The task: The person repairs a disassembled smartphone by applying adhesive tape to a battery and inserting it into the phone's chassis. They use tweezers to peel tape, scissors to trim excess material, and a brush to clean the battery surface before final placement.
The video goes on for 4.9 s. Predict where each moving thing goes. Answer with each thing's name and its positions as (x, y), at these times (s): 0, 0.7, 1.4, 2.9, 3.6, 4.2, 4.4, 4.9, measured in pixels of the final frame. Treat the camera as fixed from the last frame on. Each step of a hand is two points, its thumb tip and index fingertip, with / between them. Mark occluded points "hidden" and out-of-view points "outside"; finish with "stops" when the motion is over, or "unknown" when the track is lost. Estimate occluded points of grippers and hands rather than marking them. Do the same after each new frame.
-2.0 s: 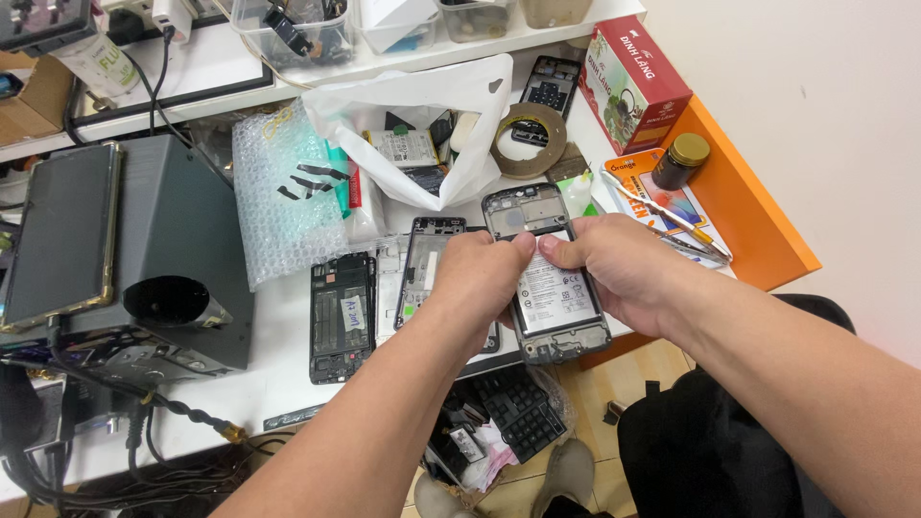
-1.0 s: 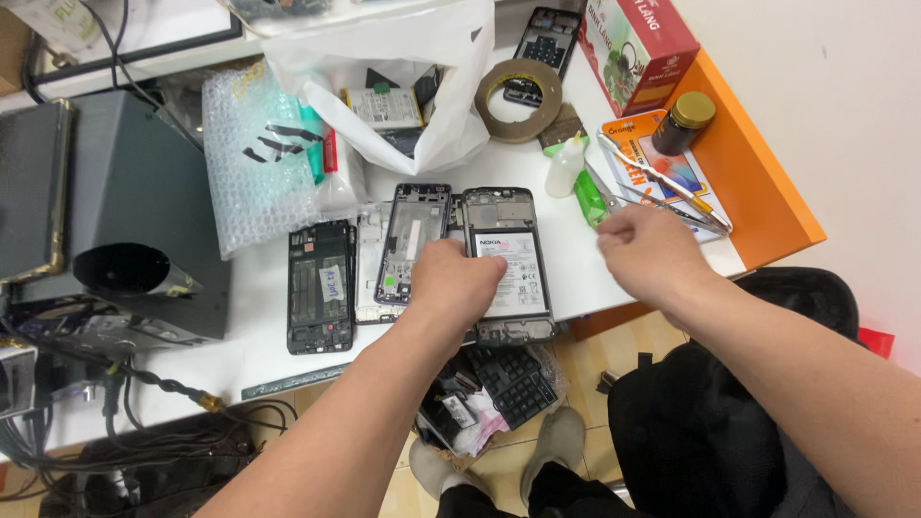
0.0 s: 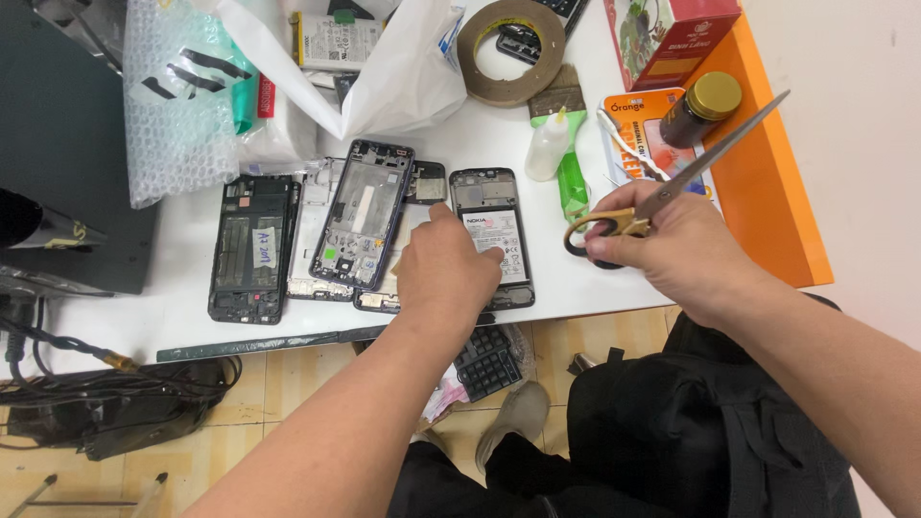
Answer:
phone chassis with Nokia battery: (492, 237) (505, 235) stops
scissors with tan handles: (662, 194) (481, 188) (462, 173) (434, 137) (485, 154) (517, 167) (524, 184) (512, 171)
left hand: (499, 254)/(449, 229) (493, 266)/(471, 257) (494, 272)/(473, 263) (496, 273)/(476, 265) (494, 277)/(472, 249) stops
right hand: (594, 247)/(599, 227) (510, 240)/(515, 224) (517, 241)/(521, 222) (494, 221)/(506, 198) (536, 246)/(541, 229) (543, 243)/(545, 223) (544, 259)/(548, 239) (531, 230)/(545, 208)

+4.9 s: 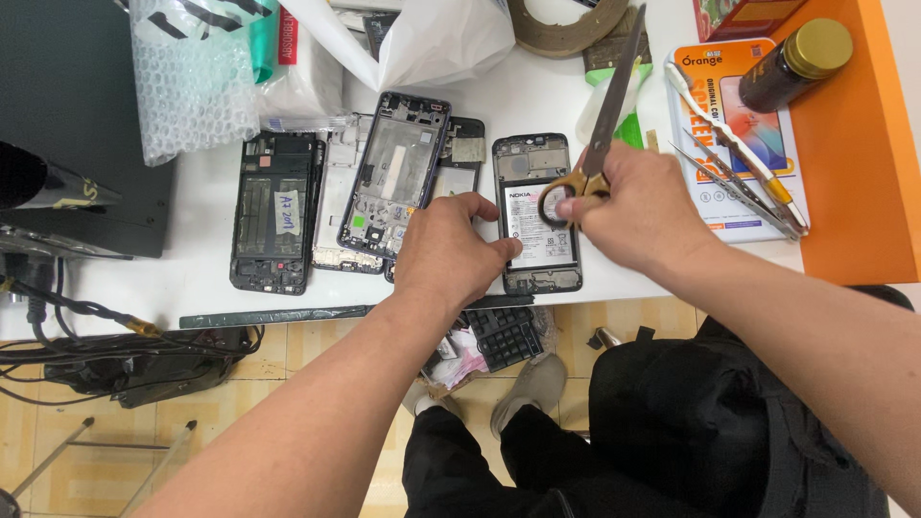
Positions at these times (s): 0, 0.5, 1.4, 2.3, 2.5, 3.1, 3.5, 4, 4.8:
scissors with tan handles: (596, 152) (589, 124) (556, 155) (584, 136) (588, 150) (577, 172) (574, 189) (601, 184) (614, 180)
left hand: (521, 251)/(493, 221) (524, 253)/(499, 222) (531, 256)/(506, 223) (509, 274)/(513, 195) (515, 293)/(510, 201) (519, 294)/(510, 192) (519, 293)/(509, 193) stops
right hand: (564, 204)/(581, 179) (554, 184)/(567, 163) (530, 207)/(536, 176) (541, 195)/(555, 176) (546, 210)/(552, 187) (548, 233)/(556, 209) (548, 241)/(560, 217) (565, 242)/(579, 220) (579, 231)/(588, 211)

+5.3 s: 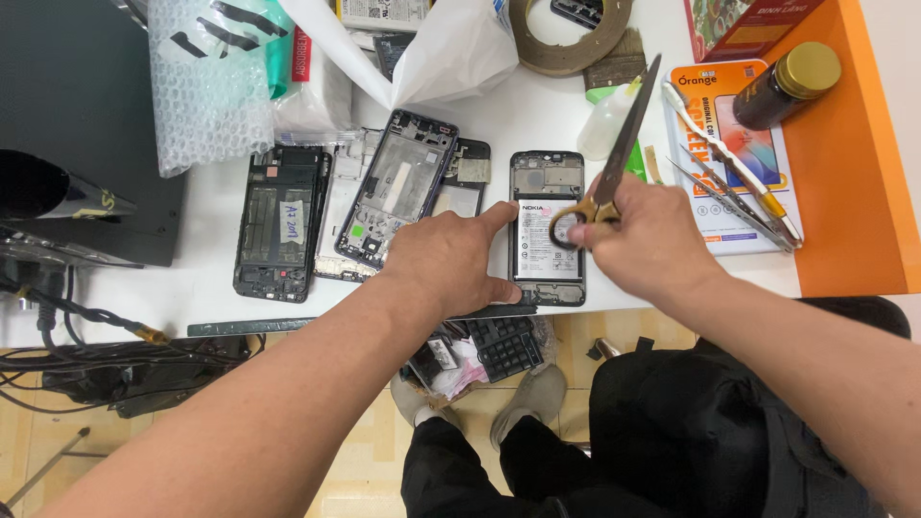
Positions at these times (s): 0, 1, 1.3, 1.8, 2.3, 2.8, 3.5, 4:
scissors with tan handles: (609, 176) (575, 148) (574, 173) (579, 145) (746, 154) (710, 146) (692, 197) (692, 197)
green-handled paintbrush: (623, 118) (623, 118) (623, 118) (623, 118) (623, 118) (623, 118) (650, 109) (856, 10)
left hand: (514, 305)/(508, 207) (518, 306)/(513, 209) (518, 305)/(513, 211) (516, 308)/(512, 209) (513, 306)/(500, 212) (524, 249)/(475, 212) (547, 257)/(501, 233) (731, 168)/(692, 189)
right hand: (575, 229)/(587, 205) (552, 207)/(557, 182) (556, 227)/(560, 203) (547, 200)/(559, 177) (680, 203)/(731, 131) (723, 152)/(749, 125) (639, 167)/(677, 189) (829, 107)/(803, 138)

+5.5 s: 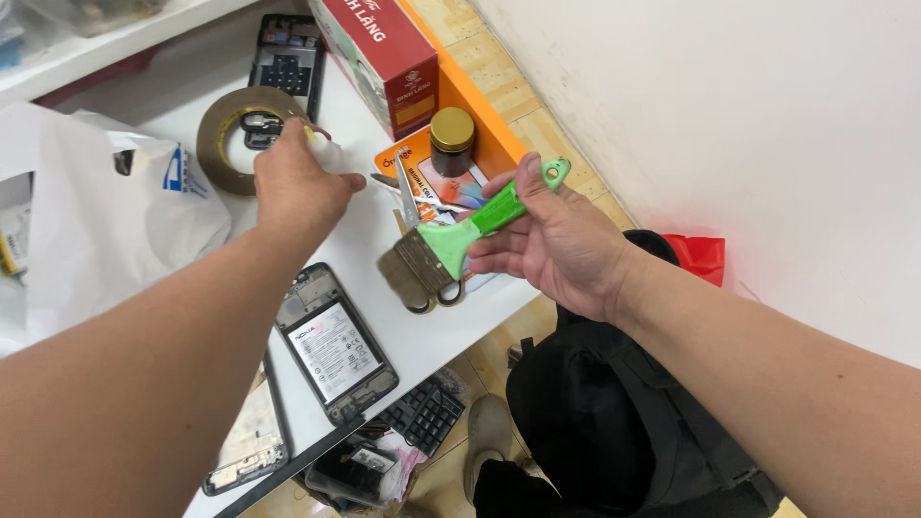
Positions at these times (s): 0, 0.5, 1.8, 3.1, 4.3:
phone chassis with Nokia battery: (332, 344) (337, 343) (311, 353) (305, 378) (215, 477)
green-handled paintbrush: (472, 233) (409, 241) (346, 321) (336, 190) (444, 252)
small translucent squeeze bottle: (325, 152) (331, 132) stops
left hand: (365, 183)/(318, 146) (323, 323)/(313, 313) (394, 379)/(337, 347) (340, 316)/(330, 274) (301, 357)/(298, 302)
right hand: (534, 150)/(490, 193) (401, 265)/(394, 243) (366, 333)/(353, 314) (338, 180)/(332, 165) (420, 213)/(408, 181)

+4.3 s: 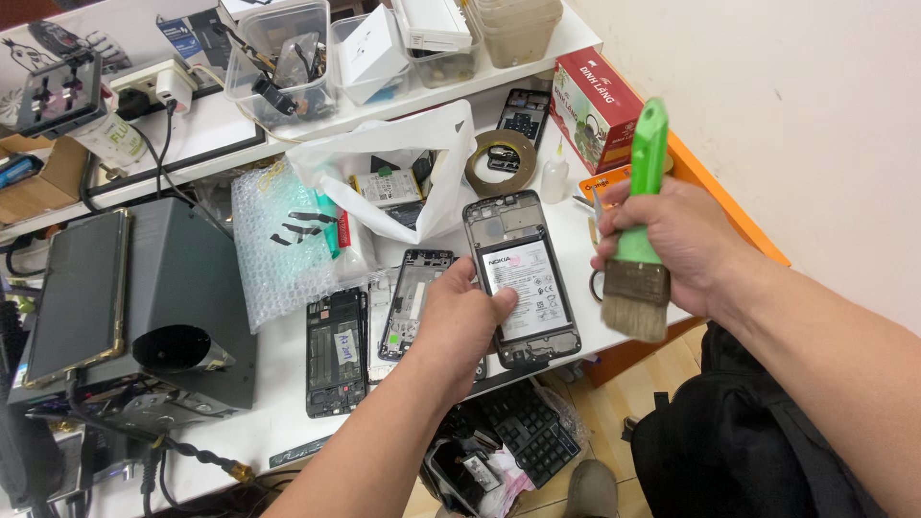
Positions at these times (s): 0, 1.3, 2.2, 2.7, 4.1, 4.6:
phone chassis with Nokia battery: (521, 281) (532, 267) (497, 269) (489, 278) (501, 253) (500, 251)
green-handled paintbrush: (643, 216) (596, 229) (607, 170) (646, 169) (570, 316) (570, 316)
metal tweezers: (662, 245) (662, 245) (662, 245) (662, 245) (662, 245) (626, 214)
left hand: (514, 293)/(515, 263) (519, 279)/(517, 258) (453, 221)/(525, 245) (452, 242)/(522, 263) (443, 229)/(536, 227) (460, 230)/(539, 223)
right hand: (613, 214)/(607, 198) (553, 221)/(560, 239) (569, 155)/(560, 158) (599, 164)/(602, 171) (643, 258)/(654, 246) (636, 200)/(649, 200)

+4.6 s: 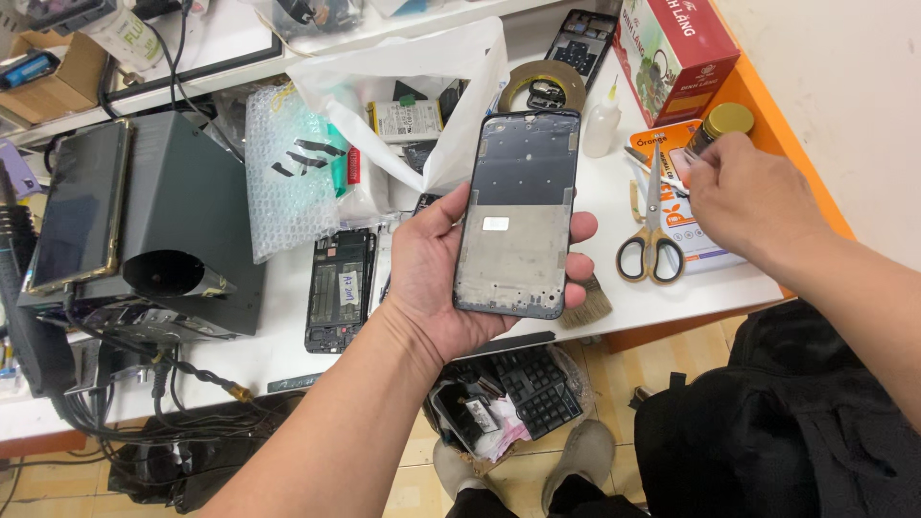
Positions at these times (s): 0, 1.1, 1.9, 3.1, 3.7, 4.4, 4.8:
phone chassis with Nokia battery: (518, 214) (534, 228) (525, 248) (531, 254) (522, 253) (500, 272) (547, 234)
green-handled paintbrush: (587, 298) (587, 298) (587, 298) (587, 298) (587, 298) (572, 253) (671, 215)
metal tweezers: (679, 187) (576, 130) (684, 207) (678, 221) (678, 221) (678, 221) hidden
left hand: (475, 184)/(568, 186) (497, 204)/(583, 213) (514, 247)/(527, 248) (502, 233)/(515, 248) (513, 258)/(522, 271) (497, 280)/(495, 284) (559, 246)/(545, 254)
right hand: (697, 170)/(713, 171) (563, 145)/(584, 136) (677, 227)/(695, 209) (531, 234)/(520, 242) (531, 255)/(519, 251) (556, 244)/(586, 239) (654, 227)/(689, 204)

